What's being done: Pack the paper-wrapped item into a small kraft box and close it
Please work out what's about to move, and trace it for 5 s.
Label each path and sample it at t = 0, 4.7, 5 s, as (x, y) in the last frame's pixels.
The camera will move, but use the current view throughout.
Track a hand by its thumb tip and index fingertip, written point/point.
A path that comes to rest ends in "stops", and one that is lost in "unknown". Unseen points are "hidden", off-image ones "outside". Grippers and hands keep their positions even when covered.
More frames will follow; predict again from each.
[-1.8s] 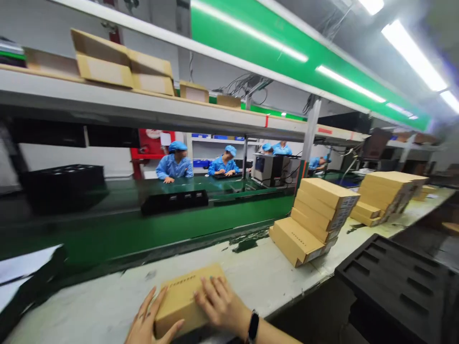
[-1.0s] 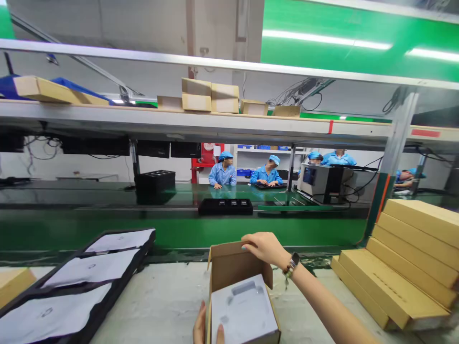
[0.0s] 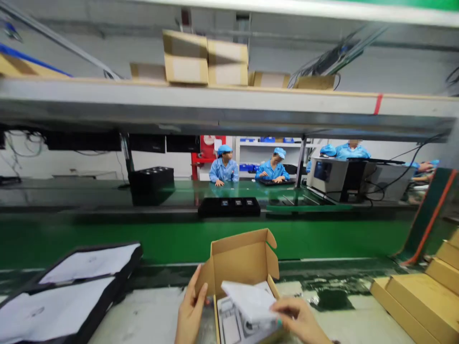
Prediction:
small kraft box: (244, 298) (259, 288) (259, 288)
white molded box insert: (251, 301) (262, 294) (262, 294)
paper-wrapped item: hidden (270, 326) outside
left hand: (204, 284)/(196, 267) (266, 314)/(266, 328) (257, 319)/(264, 324)
right hand: (277, 318)/(273, 314) (287, 326)/(281, 334) (288, 325)/(275, 313)

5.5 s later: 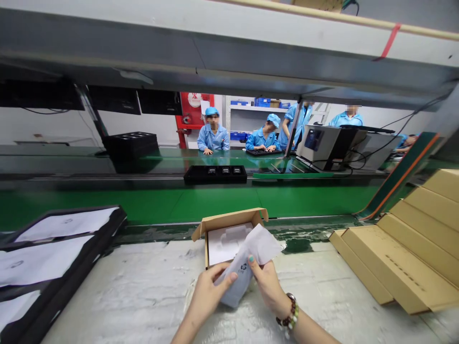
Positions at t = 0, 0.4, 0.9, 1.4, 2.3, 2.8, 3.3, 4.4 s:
small kraft box: (231, 241) (231, 241) (231, 241) (231, 241) (231, 241) (232, 243) (235, 244) (235, 251)
paper-wrapped item: (245, 268) (241, 274) (241, 272) (243, 264) (234, 281) (227, 247) (234, 245) (236, 249)
left hand: (236, 273)/(235, 266) (222, 269)/(228, 266) (236, 265)/(235, 271) (230, 265)/(228, 267) (216, 262)/(219, 261) (226, 260)/(215, 242) (226, 260)/(215, 243) (211, 247)/(213, 227)
right hand: (252, 255)/(247, 245) (248, 269)/(242, 255) (250, 270)/(247, 263) (257, 263)/(259, 266) (245, 273)/(239, 261) (238, 249)/(226, 243) (229, 233)/(231, 234) (268, 239)/(258, 225)

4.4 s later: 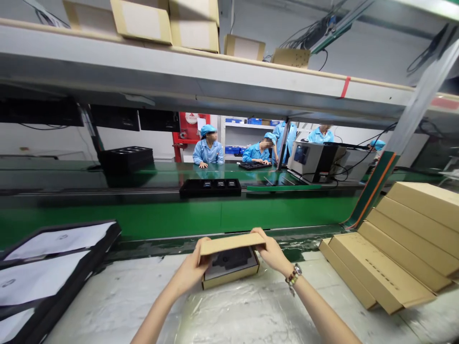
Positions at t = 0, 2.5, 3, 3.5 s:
small kraft box: (230, 262) (217, 278) (226, 292) (226, 299)

